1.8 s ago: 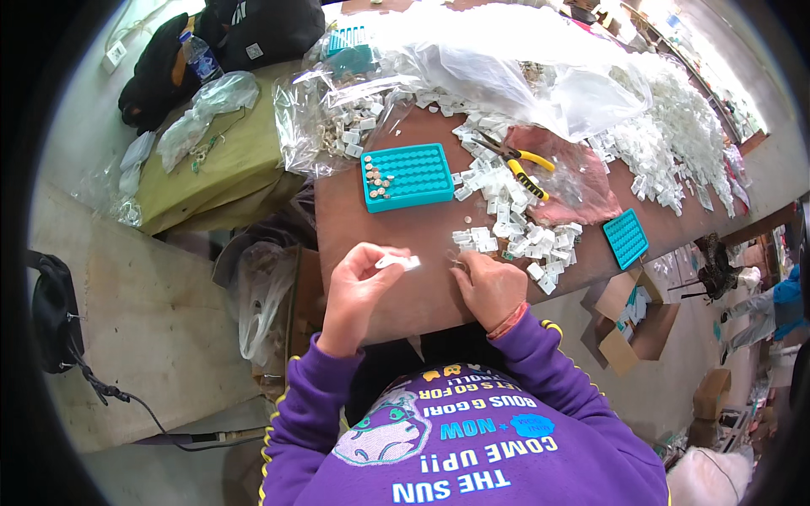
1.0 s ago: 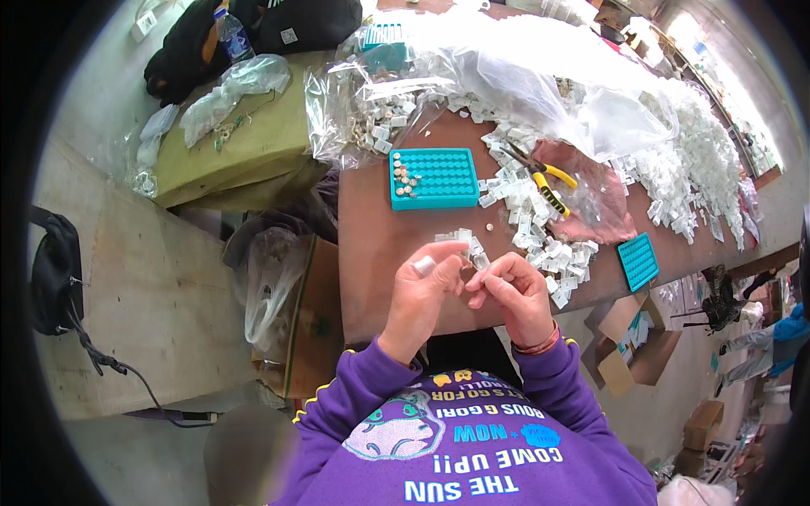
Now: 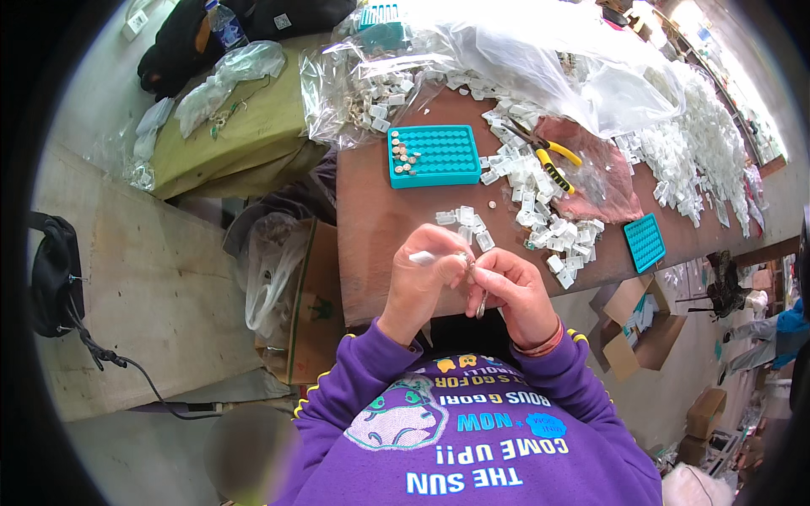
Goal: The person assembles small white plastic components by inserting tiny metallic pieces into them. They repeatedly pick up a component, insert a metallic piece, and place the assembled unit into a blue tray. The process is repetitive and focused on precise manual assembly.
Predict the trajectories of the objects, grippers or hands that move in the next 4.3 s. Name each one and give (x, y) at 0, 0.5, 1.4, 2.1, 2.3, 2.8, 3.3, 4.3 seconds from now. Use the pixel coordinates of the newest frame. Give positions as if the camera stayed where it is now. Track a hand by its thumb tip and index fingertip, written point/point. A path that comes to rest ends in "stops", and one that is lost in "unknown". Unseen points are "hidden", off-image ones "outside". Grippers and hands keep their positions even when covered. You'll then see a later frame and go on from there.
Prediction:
white hinged plastic battery case: (423, 257) (438, 263) (456, 250) (461, 259) (458, 256) (460, 257) (452, 246) (396, 184)
coiled wire with small circuit board: (480, 296) (480, 259) (481, 291) (499, 292) (489, 292) (484, 294) (459, 269) (419, 228)
left hand: (462, 258)/(454, 248) (470, 258)/(461, 251) (459, 273)/(447, 259) (461, 267)/(452, 266) (460, 264)/(451, 263) (460, 262)/(448, 259) (455, 260)/(443, 254) (383, 187)/(390, 186)
right hand: (481, 271)/(474, 280) (482, 268)/(482, 254) (468, 269)/(466, 267) (487, 264)/(477, 281) (484, 285)/(483, 281) (483, 273)/(478, 279) (471, 277)/(471, 277) (417, 135)/(414, 127)

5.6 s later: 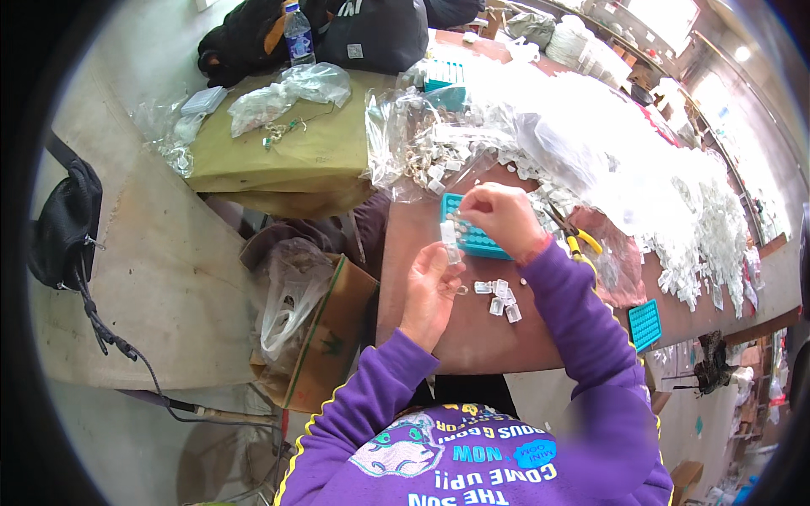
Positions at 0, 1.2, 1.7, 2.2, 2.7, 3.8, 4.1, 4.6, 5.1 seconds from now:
white hinged plastic battery case: (451, 243) (456, 248) (453, 250) (463, 250) (461, 254) (489, 296) (497, 308) (460, 282) (470, 283)
coiled wire with small circuit board: (461, 290) (459, 294) (457, 296) (458, 295) (456, 301) (483, 332) (489, 330) (472, 317) (478, 318)
silver button cell: hidden hidden (461, 224) (465, 256) hidden hidden hidden hidden hidden
left hand: (437, 249)/(443, 243) (442, 252)/(446, 250) (439, 253)/(447, 249) (448, 253)/(455, 250) (447, 256)/(454, 253) (475, 286)/(491, 282) (482, 301)/(499, 300) (446, 281)/(454, 266) (455, 281)/(462, 268)
right hand: (467, 216)/(466, 209) (480, 248)/(474, 229) (468, 225)/(470, 221) (470, 258)/(475, 255) (474, 268)/(464, 256) (491, 309)/(494, 288) (494, 315)/(501, 304) (609, 294)/(608, 288) (604, 283)/(605, 282)

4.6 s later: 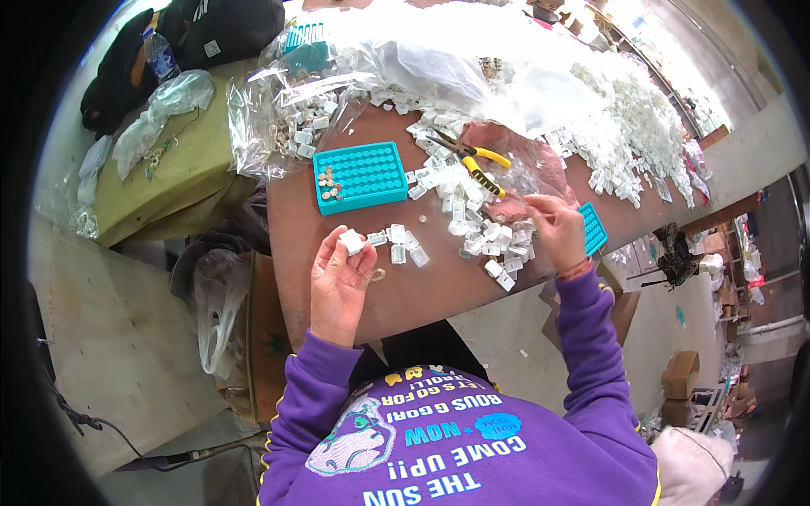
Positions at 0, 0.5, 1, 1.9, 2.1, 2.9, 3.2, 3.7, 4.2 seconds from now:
white hinged plastic battery case: (352, 242) (363, 239) (376, 247) (385, 251) (391, 247) (384, 252) (383, 250) (380, 250) (377, 249)
coiled wire with small circuit board: (376, 275) (382, 274) (379, 293) (371, 285) stops
small clear plastic tab: (521, 200) (514, 197) (384, 238) hidden hidden (387, 243) (392, 245) hidden hidden
left hand: (336, 245)/(342, 227) (345, 243)/(351, 226) (358, 246)/(364, 231) (372, 245)/(387, 234) (379, 246)/(390, 235) (372, 245)/(385, 238) (369, 243)/(380, 236) stops
right hand: (529, 208)/(527, 202) (522, 198)/(524, 197) (396, 244)/(391, 234) (398, 252)/(372, 229) (398, 259)/(376, 239) (393, 250)/(395, 246) (397, 247)/(400, 244) (388, 245)/(391, 243) (381, 263)/(378, 244)

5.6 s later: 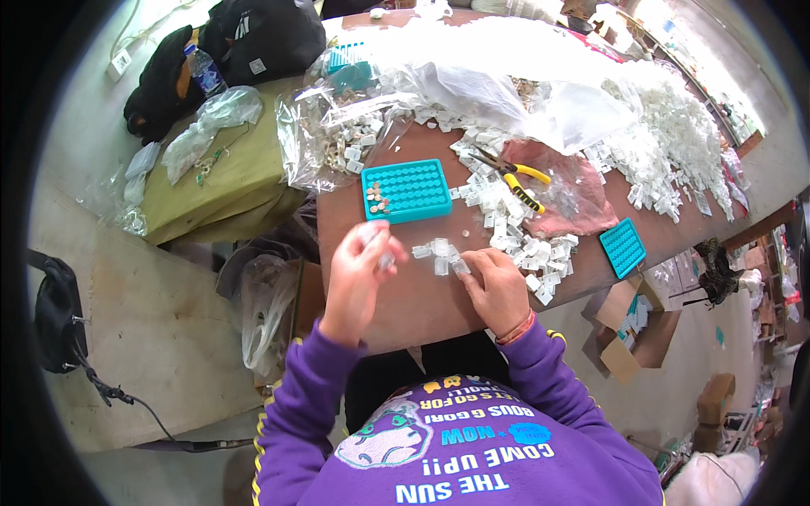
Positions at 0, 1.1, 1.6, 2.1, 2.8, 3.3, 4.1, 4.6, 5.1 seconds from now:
white hinged plastic battery case: hidden (390, 281) (390, 285) (381, 307) (429, 320) (419, 321) (418, 314) (419, 294) (429, 295)
coiled wire with small circuit board: hidden hidden (536, 176) (461, 304) (492, 354) (476, 368) (459, 298) (465, 335) (466, 341)
left hand: (384, 233)/(387, 227) (406, 280)/(410, 272) (410, 280)/(410, 276) (401, 286)/(416, 269) (466, 310)/(475, 303) (448, 312)/(462, 309) (451, 301)/(452, 296) (426, 304)/(431, 283) (441, 315)/(425, 302)
right hand: (466, 272)/(467, 259) (527, 217)/(534, 214) (554, 175)/(550, 182) (475, 301)/(471, 299) (487, 325)/(474, 322) (468, 344)/(465, 341) (466, 309)/(463, 299) (454, 297)/(452, 296) (447, 307)/(444, 310)

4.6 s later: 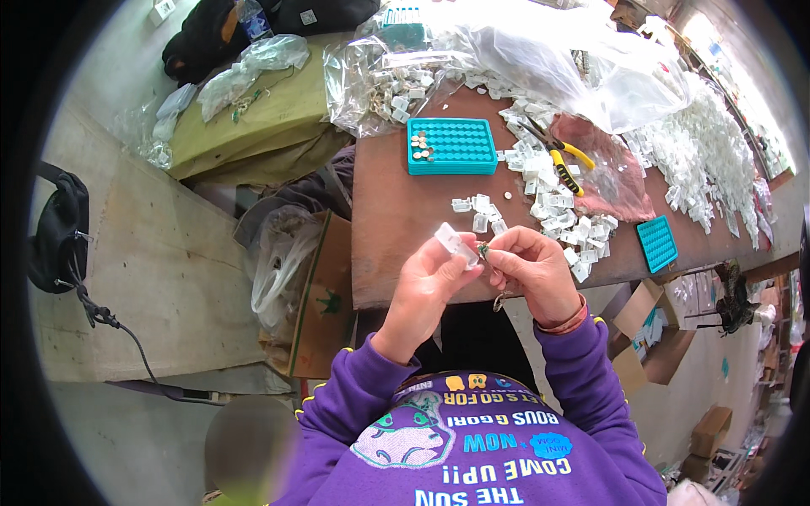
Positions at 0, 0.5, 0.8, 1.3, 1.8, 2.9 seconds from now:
white hinged plastic battery case: (456, 245) (467, 247) (479, 264) (471, 251) (456, 237) (410, 175)
coiled wire with small circuit board: (499, 296) (499, 303) (495, 323) (487, 283) (486, 298) (436, 219)
left hand: (462, 256)/(469, 236) (476, 270)/(461, 255) (477, 287)/(466, 271) (470, 271)/(462, 262) (455, 252)/(445, 247) (396, 182)/(406, 179)
right hand: (493, 253)/(491, 252) (484, 263)/(479, 267) (488, 281)/(489, 284) (487, 285)/(492, 278) (476, 272)/(479, 273) (430, 138)/(430, 131)

